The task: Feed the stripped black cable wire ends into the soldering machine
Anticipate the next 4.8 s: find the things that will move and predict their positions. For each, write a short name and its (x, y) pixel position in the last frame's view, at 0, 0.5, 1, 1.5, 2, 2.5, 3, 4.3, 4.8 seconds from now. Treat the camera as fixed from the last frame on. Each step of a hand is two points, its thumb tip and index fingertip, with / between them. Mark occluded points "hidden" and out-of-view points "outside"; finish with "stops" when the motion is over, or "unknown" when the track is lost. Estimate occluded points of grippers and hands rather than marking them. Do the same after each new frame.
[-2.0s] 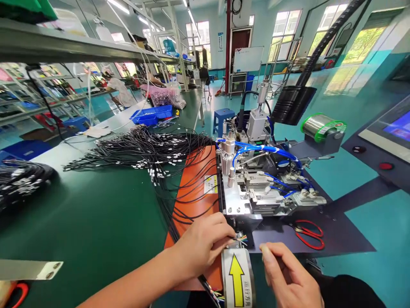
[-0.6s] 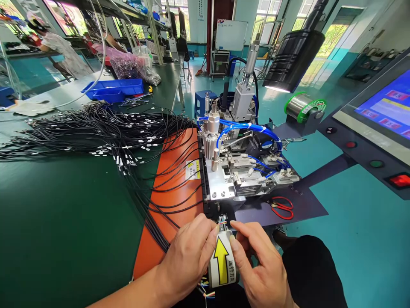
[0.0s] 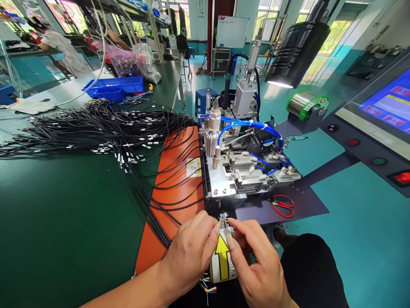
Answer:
left hand: (216, 228)/(218, 239) (217, 230)/(218, 240) (217, 229)/(219, 238) (218, 230)/(220, 239) (214, 228)/(223, 223) (204, 224)/(222, 219) (204, 224)/(221, 219) stops
right hand: (234, 243)/(227, 224) (234, 231)/(228, 226) (232, 229)/(229, 233) (230, 218)/(226, 225) (233, 214)/(229, 223) (231, 208)/(228, 218) (231, 208)/(228, 218) (231, 210)/(230, 219) (230, 209)/(229, 221)

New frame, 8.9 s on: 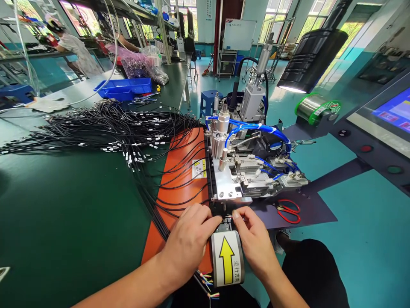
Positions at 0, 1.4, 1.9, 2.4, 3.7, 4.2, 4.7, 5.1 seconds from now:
black cable with stripped colored wire ends: (226, 218) (186, 206) (186, 206) (186, 206) (186, 206) (186, 206) hidden hidden
black cable with stripped colored wire ends: hidden (197, 257) (196, 264) (223, 242) (232, 223) (232, 224) (206, 247) (204, 248)
left hand: (215, 224)/(223, 222) (180, 245)/(179, 255) (198, 267)/(183, 266) (213, 251)/(214, 251) (225, 229)/(229, 230) (224, 230)/(229, 231) (192, 222)/(205, 226) (168, 230)/(168, 241)
right hand: (235, 212)/(232, 221) (206, 267)/(205, 266) (203, 273)/(205, 268) (230, 254)/(229, 238) (246, 229)/(242, 226) (246, 222)/(239, 221) (249, 249)/(246, 237) (224, 265)/(217, 248)

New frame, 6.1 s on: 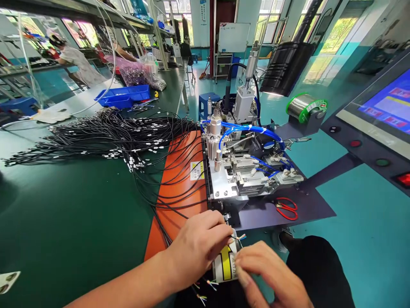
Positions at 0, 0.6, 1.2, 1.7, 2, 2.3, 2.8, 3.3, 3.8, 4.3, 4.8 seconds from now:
black cable with stripped colored wire ends: (234, 237) (229, 226) (229, 226) (228, 227) (228, 226) (227, 226) (228, 224) (228, 225) (226, 216) stops
left hand: (229, 235)/(231, 237) (223, 233)/(226, 240) (224, 233)/(225, 241) (224, 232)/(222, 244) (224, 233)/(220, 244) (223, 233)/(223, 242) (223, 231)/(223, 240) (223, 231)/(225, 235) (213, 225)/(226, 219) stops
right hand: (240, 274)/(235, 275) (248, 237)/(243, 229) (243, 235)/(237, 230) (245, 241)/(235, 231) (240, 233)/(235, 234) (235, 234)/(230, 239) (241, 219)/(236, 227) (234, 217)/(232, 229) (233, 209)/(230, 221) stops

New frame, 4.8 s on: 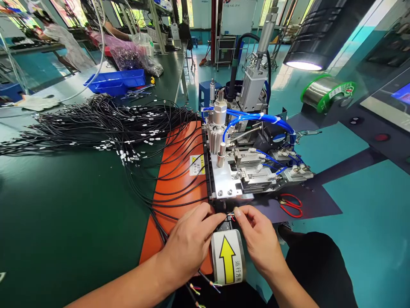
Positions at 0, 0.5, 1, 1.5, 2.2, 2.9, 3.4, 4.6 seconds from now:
black cable with stripped colored wire ends: (229, 216) (229, 215) (229, 216) (230, 216) (229, 216) (228, 216) (229, 215) (186, 202)
black cable with stripped colored wire ends: (206, 279) (206, 279) (206, 279) (206, 279) (206, 279) (206, 279) (206, 279) (206, 268)
left hand: (215, 223)/(226, 218) (214, 223)/(226, 219) (216, 224)/(225, 221) (216, 227)/(227, 222) (216, 226)/(227, 221) (218, 226)/(227, 221) (210, 227)/(226, 218) (210, 233)/(221, 224)
right hand: (236, 209)/(233, 219) (236, 210)/(234, 220) (236, 210)/(234, 220) (236, 215)/(233, 226) (237, 214)/(237, 225) (234, 208)/(233, 219) (236, 208)/(234, 219) (217, 268)/(213, 274)

